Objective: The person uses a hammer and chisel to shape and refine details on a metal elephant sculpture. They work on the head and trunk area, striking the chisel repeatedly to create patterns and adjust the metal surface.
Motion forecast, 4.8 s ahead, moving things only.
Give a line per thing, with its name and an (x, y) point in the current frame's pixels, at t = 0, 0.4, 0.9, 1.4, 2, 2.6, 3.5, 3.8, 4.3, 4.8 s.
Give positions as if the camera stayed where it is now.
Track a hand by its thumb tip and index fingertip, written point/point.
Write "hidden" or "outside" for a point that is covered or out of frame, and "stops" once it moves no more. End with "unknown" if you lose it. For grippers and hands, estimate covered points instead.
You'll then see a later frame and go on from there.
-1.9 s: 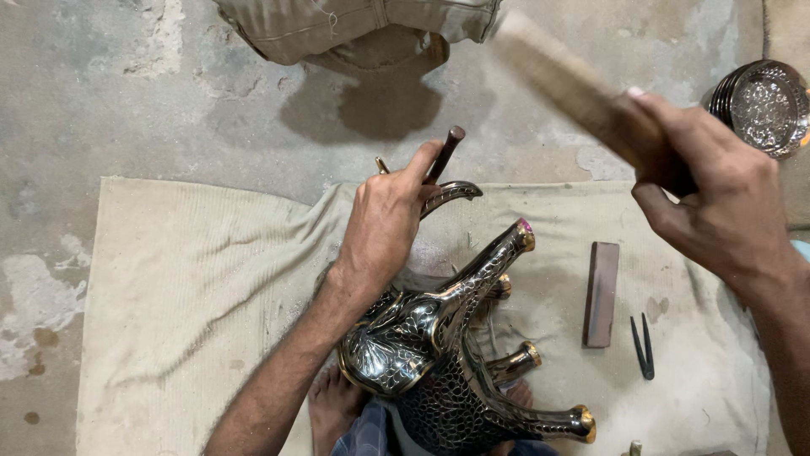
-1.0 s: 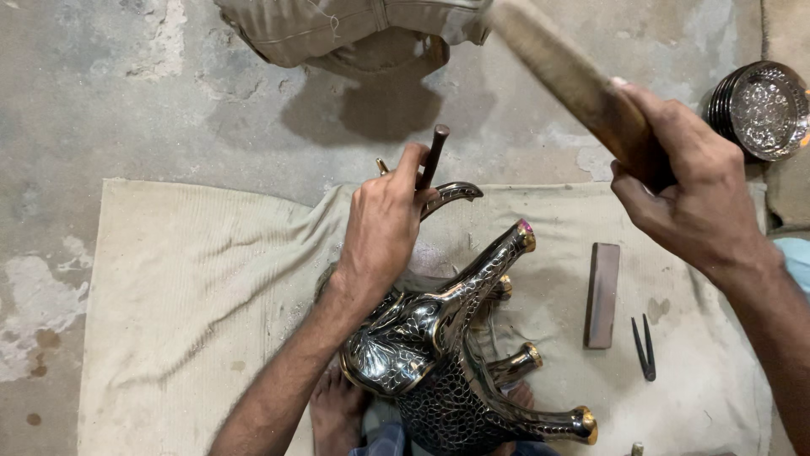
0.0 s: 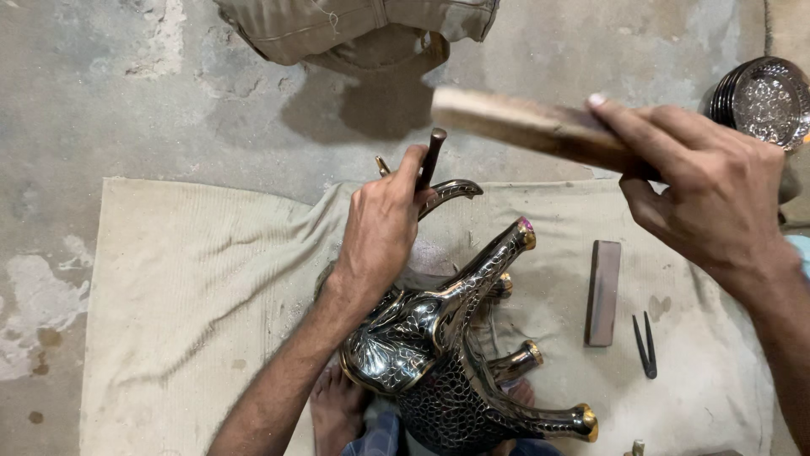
wooden mallet stick: (580, 136) (589, 126) (577, 151) (576, 161) (590, 156) (579, 150) (580, 134) (570, 118) (541, 94) (562, 116)
metal chisel: (428, 165) (431, 164) (431, 167) (430, 175) (409, 160) (422, 162) (415, 162) (410, 167) (406, 168) (406, 173)
left hand: (421, 184)/(421, 146) (431, 188)/(429, 150) (425, 190)/(425, 151) (434, 190)/(427, 166) (428, 187)/(408, 136) (428, 186)/(424, 136) (419, 187)/(410, 147) (418, 186)/(406, 148) (418, 192)/(398, 154) (418, 195)/(399, 153)
right hand: (631, 163)/(602, 105) (654, 173)/(635, 98) (626, 177)/(594, 123) (626, 178)/(596, 134) (630, 189)/(605, 128) (623, 182)/(597, 122) (610, 153)/(573, 103) (611, 139)/(577, 87) (590, 127)/(554, 55) (618, 147)/(578, 76)

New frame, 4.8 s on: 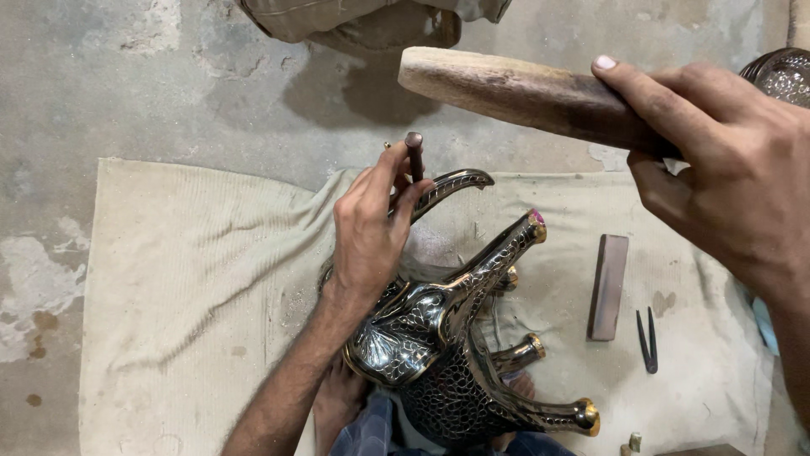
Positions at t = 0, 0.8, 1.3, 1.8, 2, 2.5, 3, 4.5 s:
black and gold metal elephant: (443, 339) (443, 339) (443, 339) (443, 339) (443, 339) (443, 339) (443, 339) (429, 331)
wooden mallet stick: (589, 109) (584, 122) (599, 105) (603, 153) (646, 196) (597, 300) (554, 331) (568, 333)
metal chisel: (416, 163) (418, 166) (417, 167) (394, 192) (287, 215) (238, 257) (281, 252) (381, 175)
left hand: (428, 186)/(409, 142) (426, 184)/(408, 148) (429, 188)/(410, 149) (414, 201)/(399, 175) (314, 222)/(282, 190) (257, 256)/(252, 243) (302, 246)/(305, 241) (416, 187)/(391, 211)
right hand: (645, 144)/(610, 67) (623, 142)/(599, 82) (605, 153)/(601, 74) (647, 170)/(631, 105) (646, 220)/(673, 151) (586, 309)/(602, 292) (563, 326)/(576, 306) (509, 384)/(506, 352)

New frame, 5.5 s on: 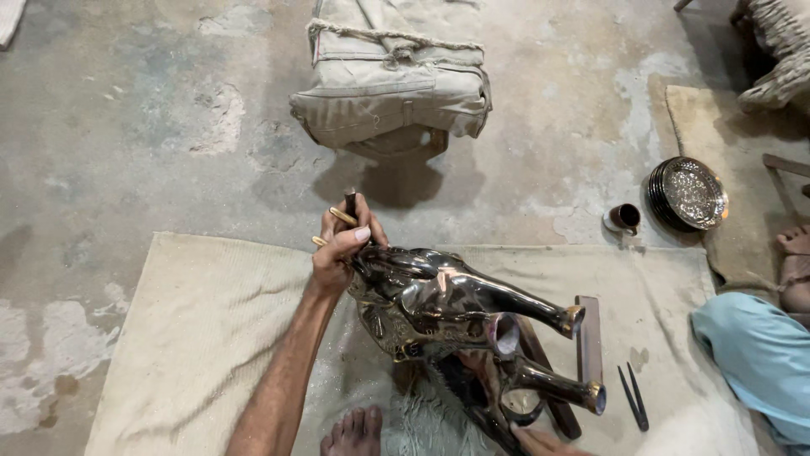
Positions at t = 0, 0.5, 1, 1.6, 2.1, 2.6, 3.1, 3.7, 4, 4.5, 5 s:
black and gold metal elephant: (440, 323) (478, 341) (492, 338) (492, 325) (494, 313) (500, 326) (483, 326) (476, 315) (472, 318) (459, 327) (438, 312)
metal chisel: (351, 210) (415, 203) (379, 246) hidden hidden hidden hidden hidden (354, 398) (343, 417) (327, 411)
left hand: (361, 233)/(361, 227) (410, 236)/(414, 224) (413, 240)/(396, 256) (551, 372)/(524, 402) (517, 384)/(498, 398) (459, 406)/(439, 387) (391, 330)/(379, 324) (340, 382)/(360, 350) (345, 393)/(359, 358) (333, 410)/(349, 365) (320, 400)/(325, 370)
right hand: (565, 446)/(552, 422) (541, 360)/(531, 331) (518, 376)/(527, 371) (510, 379)/(505, 378) (561, 422)/(547, 400) (554, 236)/(521, 233) (551, 282)/(525, 273) (552, 286)/(528, 244) (554, 284)/(526, 238) (553, 310)/(516, 246) (536, 274)/(484, 225)

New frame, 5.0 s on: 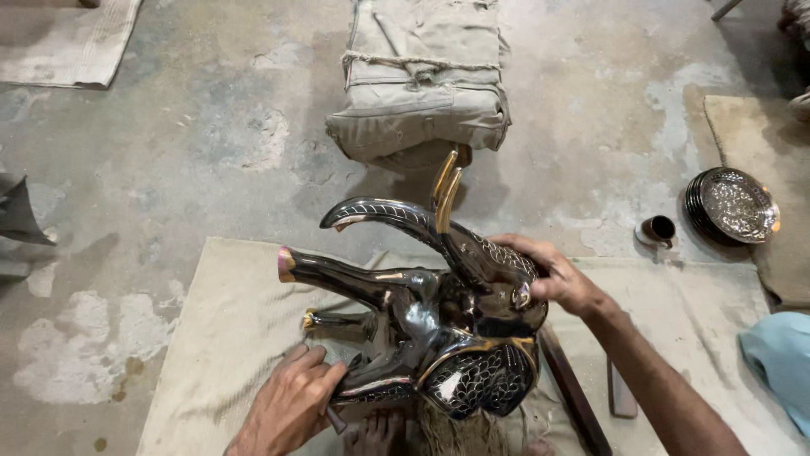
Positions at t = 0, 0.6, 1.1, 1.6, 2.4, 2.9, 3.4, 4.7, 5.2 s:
black and gold metal elephant: (428, 323) (423, 336) (434, 327) (448, 338) (432, 348) (439, 348) (436, 356) stops
metal chisel: (334, 417) (339, 423) (342, 428) (340, 412) hidden hidden (342, 396) (583, 300) (560, 285)
cloth-covered wooden stand: (424, 76) (426, 77) (444, 126) (481, 159) stops
left hand: (329, 406)/(334, 378) (331, 397)/(332, 390) (329, 405)/(340, 386) (325, 403)/(344, 377) (317, 421)/(338, 384) (326, 428)/(341, 391) (392, 389)/(369, 354) (393, 424)/(364, 363) (400, 431)/(354, 385)
right hand: (526, 290)/(484, 244) (472, 76)/(464, 90) (501, 183)/(485, 192) (575, 315)/(538, 298) (527, 318)/(470, 330) (526, 322)/(473, 313) (529, 333)/(490, 314) (561, 308)/(601, 261) (523, 294)/(520, 281)

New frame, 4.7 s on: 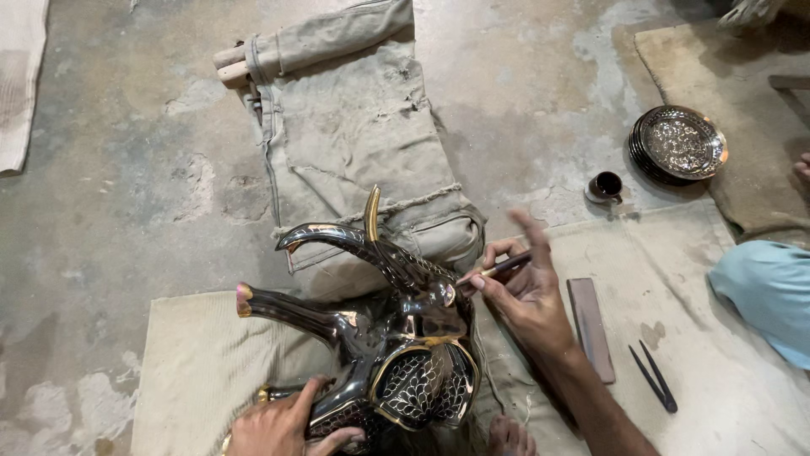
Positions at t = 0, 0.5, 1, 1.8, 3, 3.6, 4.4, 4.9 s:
metal chisel: (496, 270) (476, 258) (469, 252) (470, 258) (475, 266) (475, 278) (476, 282) (474, 286)
left hand: (351, 424)/(320, 370) (358, 430)/(311, 393) (361, 435)/(313, 404) (359, 438)/(315, 400) (359, 441)/(312, 395) stops
right hand: (478, 282)/(507, 227) (443, 274)/(436, 262) (437, 272)/(430, 262) (438, 276)/(436, 265) (441, 279)/(441, 273) (440, 288)/(440, 281) (443, 295)/(441, 288) (441, 303)/(437, 295)

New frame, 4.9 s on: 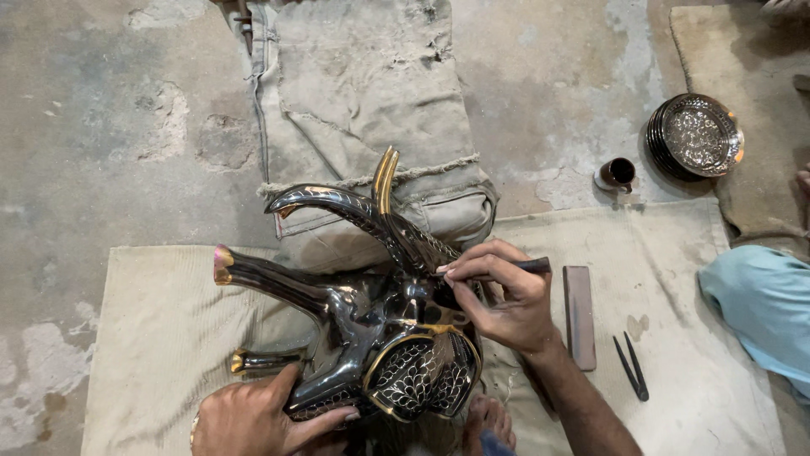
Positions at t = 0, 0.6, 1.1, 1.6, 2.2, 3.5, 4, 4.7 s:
metal chisel: (494, 270) (471, 251) (461, 251) (454, 245) (448, 245) (495, 270) (479, 284) (478, 284)
left hand: (347, 413)/(298, 361) (348, 413)/(290, 384) (349, 412)/(291, 385) (349, 415)/(294, 385) (349, 419)/(294, 383) (350, 422)/(299, 361) stops
right hand: (453, 284)/(452, 276) (448, 284)/(431, 277) (434, 286)/(423, 276) (434, 289)/(424, 281) (443, 291)/(430, 283) (463, 282)/(461, 270) (443, 290)/(443, 279) (442, 290)/(441, 279)

